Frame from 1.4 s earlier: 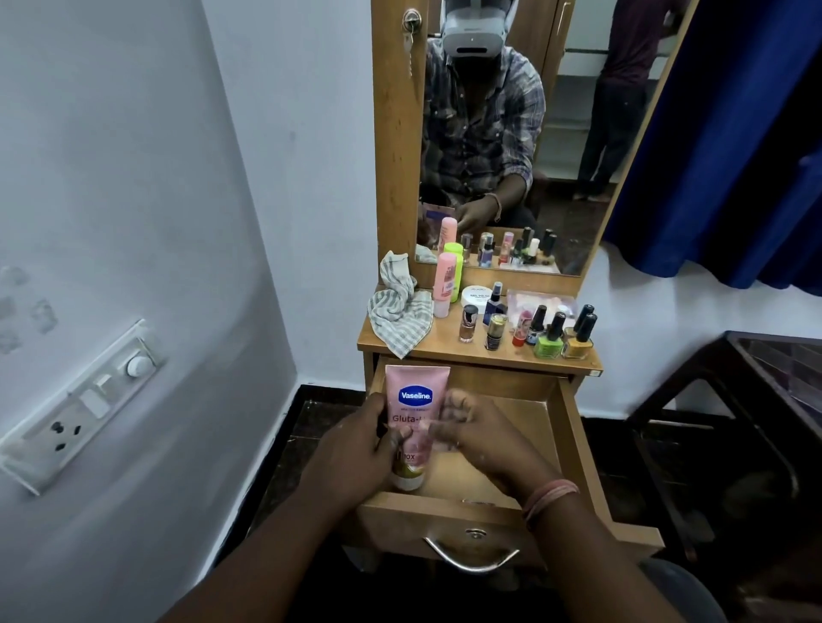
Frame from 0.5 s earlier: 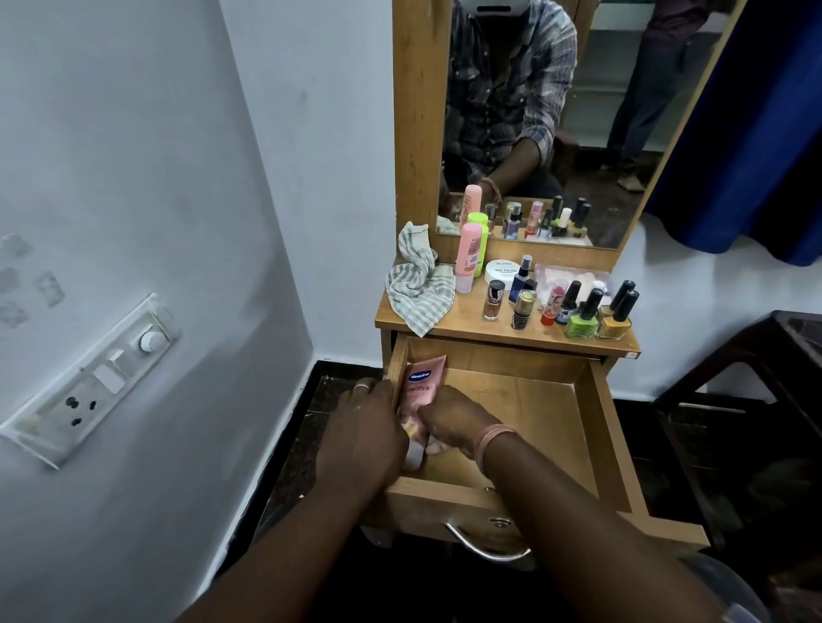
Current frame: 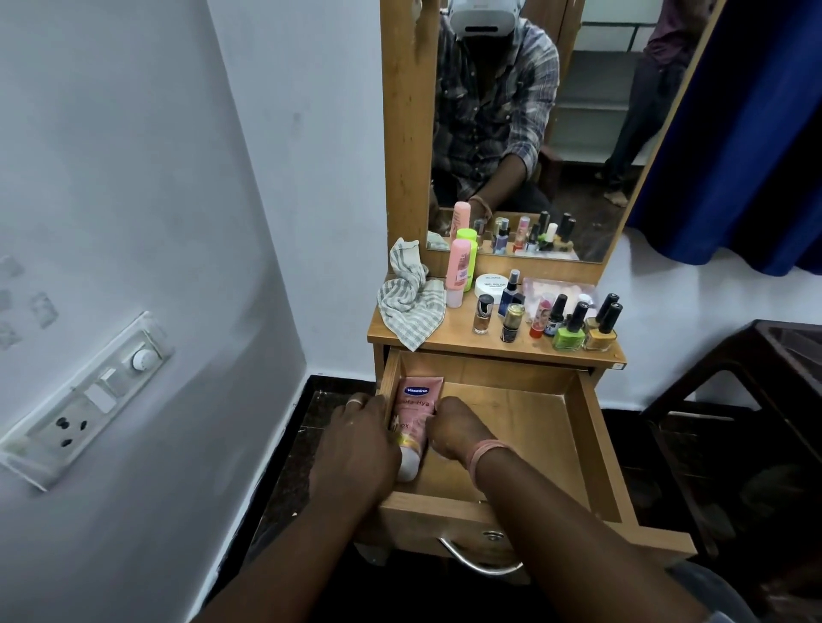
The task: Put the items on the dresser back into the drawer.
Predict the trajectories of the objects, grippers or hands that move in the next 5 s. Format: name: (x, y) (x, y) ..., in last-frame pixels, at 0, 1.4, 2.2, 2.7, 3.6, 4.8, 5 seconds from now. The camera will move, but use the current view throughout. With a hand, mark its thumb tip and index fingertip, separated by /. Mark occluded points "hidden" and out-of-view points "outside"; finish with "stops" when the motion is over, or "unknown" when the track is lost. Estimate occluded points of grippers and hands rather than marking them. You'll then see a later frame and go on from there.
brown nail polish with black cap: (483, 315) (514, 406) (504, 384) stops
dark nail polish with gold cap: (512, 324) (512, 324) (512, 324) (512, 324) (509, 411) (503, 404) (504, 404)
left hand: (386, 423)/(387, 396) (382, 419)/(386, 396) (383, 419)/(387, 400) (383, 418)/(387, 398) (391, 439)/(394, 395) stops
right hand: (420, 421)/(417, 424) (512, 400)/(514, 396) (502, 383)/(502, 379) (510, 363)/(514, 371) (516, 401)/(520, 393) (497, 405)/(502, 392) (496, 404)/(503, 387)

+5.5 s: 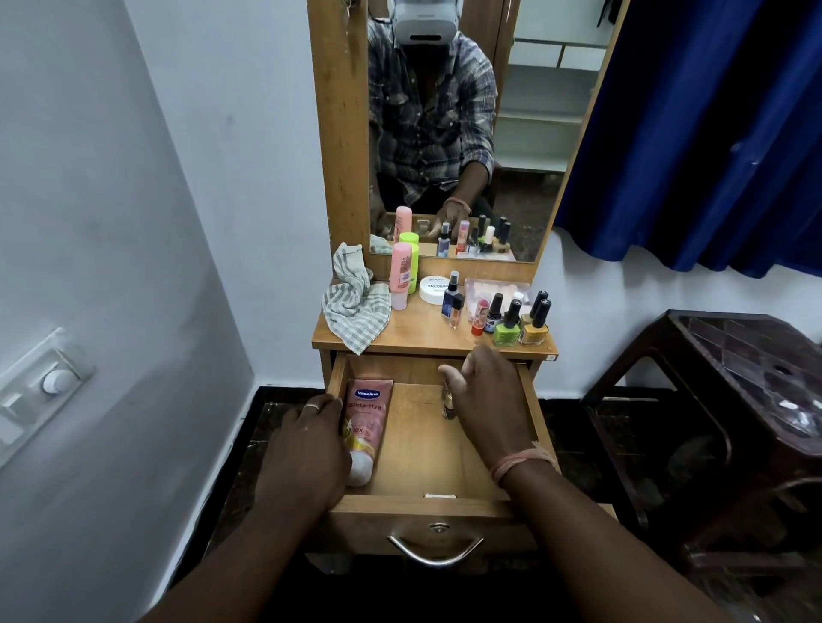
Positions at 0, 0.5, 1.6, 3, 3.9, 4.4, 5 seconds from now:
green nail polish bottle: (507, 328) (500, 330) (418, 384) stops
yellow nail polish bottle: (534, 328) (534, 328) (534, 328) (534, 328) (433, 390) (420, 390) (421, 392)
right hand: (445, 368)/(465, 376) (511, 324)/(503, 309) (422, 379)/(419, 375) (556, 309)/(556, 298) (439, 372)/(435, 364) (421, 379)/(420, 381) (421, 378)/(418, 377)

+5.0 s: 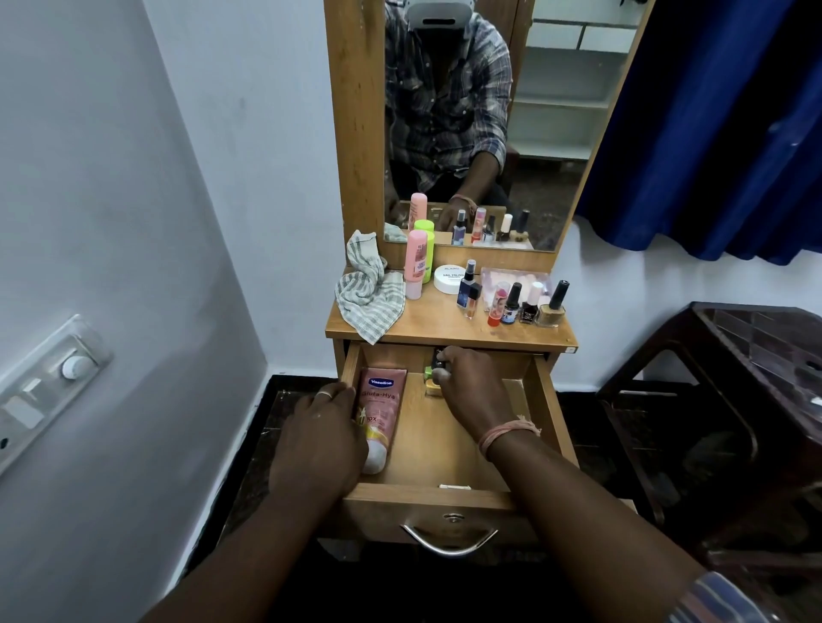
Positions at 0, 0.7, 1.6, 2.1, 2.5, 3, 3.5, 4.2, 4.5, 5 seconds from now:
clear beige nail polish with black cap: (552, 308) (556, 295) (436, 389) (434, 393) stops
dark nail polish with blue-white label: (511, 304) (511, 304) (511, 304) (511, 304) (514, 303) (518, 302) (472, 414) stops
right hand: (435, 369)/(432, 367) (558, 297)/(559, 273) (435, 381)/(433, 379) (433, 385)/(430, 382) (506, 296)/(501, 287) (515, 299)/(515, 283) (477, 402)/(470, 400) (472, 370)/(474, 372) (497, 308)/(496, 283) (485, 306)/(494, 294)

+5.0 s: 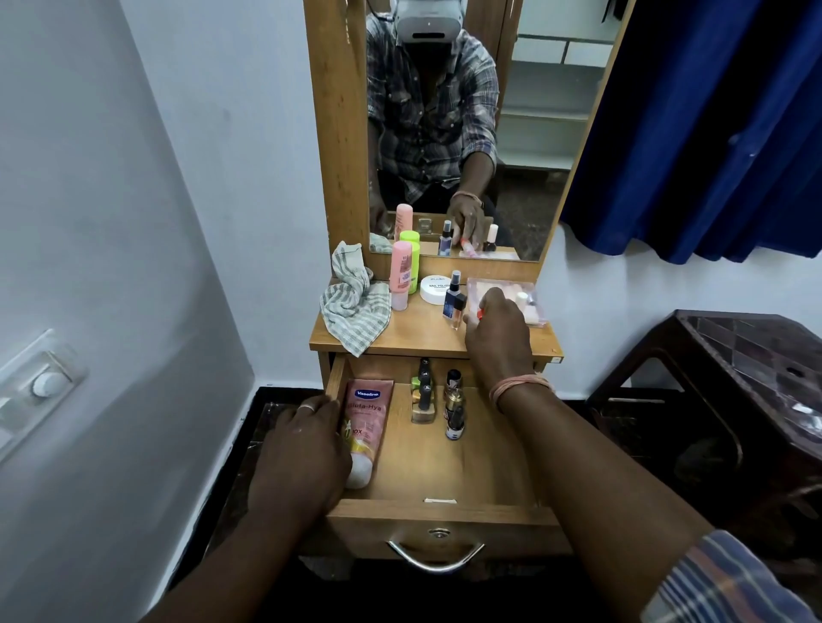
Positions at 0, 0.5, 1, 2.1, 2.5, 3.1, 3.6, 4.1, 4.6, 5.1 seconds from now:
red and pink lip balm: (482, 312) (492, 355) (478, 425) (469, 379) stops
dark nail polish with white cap: (516, 315) (516, 315) (516, 315) (516, 315) (516, 315) (517, 306) (472, 389) (427, 422) stops
right hand: (471, 317)/(480, 305) (467, 366)/(487, 343) (474, 438)/(477, 433) (471, 383)/(468, 390) (474, 389)/(469, 395) (513, 300)/(520, 277) (469, 381)/(475, 367) (431, 417)/(424, 413) (429, 401)/(427, 397) (457, 312)/(457, 299)

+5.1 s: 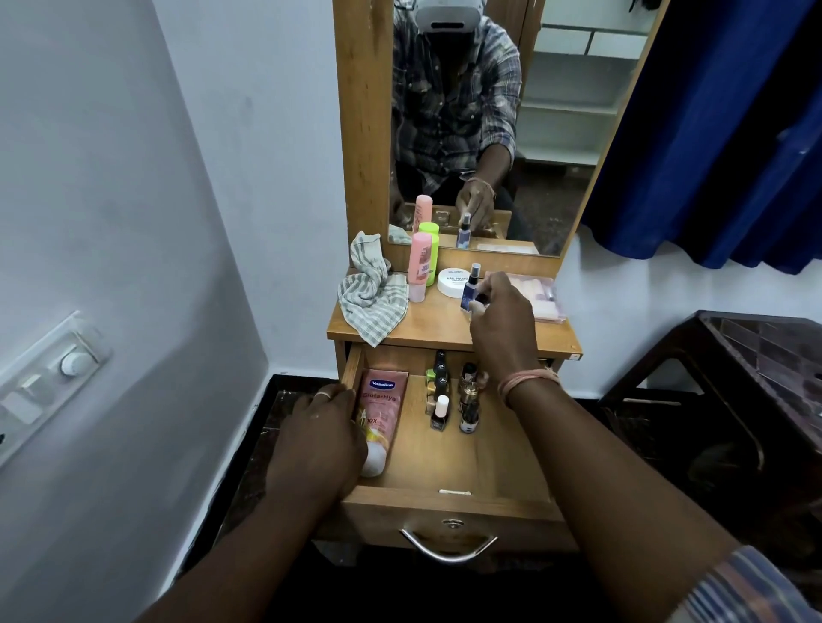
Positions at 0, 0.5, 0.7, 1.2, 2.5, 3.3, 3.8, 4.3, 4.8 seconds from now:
slim peach nail polish with black cap: (479, 306) (497, 408) (502, 398) (488, 387) stops
small blue spray bottle: (470, 288) (470, 288) (470, 288) (470, 288) (482, 308) (510, 386) (507, 388) (504, 380) (507, 379)
right hand: (476, 305)/(476, 292) (497, 402)/(500, 392) (502, 396)/(500, 386) (499, 393)/(492, 378) (506, 301)/(494, 293) (524, 386)/(514, 392) (514, 388)/(514, 393) (516, 384)/(509, 381) (518, 380)/(517, 387)

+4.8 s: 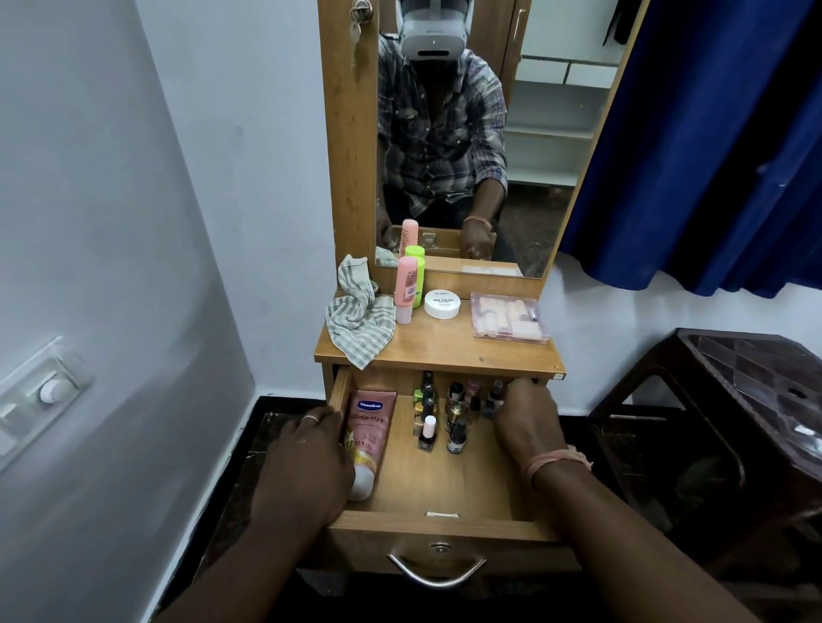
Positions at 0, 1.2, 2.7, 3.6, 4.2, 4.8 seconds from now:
clear plastic case of artificial nails: (507, 316) (542, 353) (488, 479) (502, 480) (506, 482) (491, 489)
left hand: (338, 450)/(340, 427) (338, 447)/(341, 434) (339, 448)/(338, 435) (339, 447)/(341, 428) (344, 428)/(334, 428) (348, 442)/(326, 424)
right hand: (504, 401)/(504, 407) (554, 356)/(568, 367) (524, 477)/(527, 476) (454, 495)/(438, 490) (436, 468)/(436, 481) (447, 346)/(442, 348)

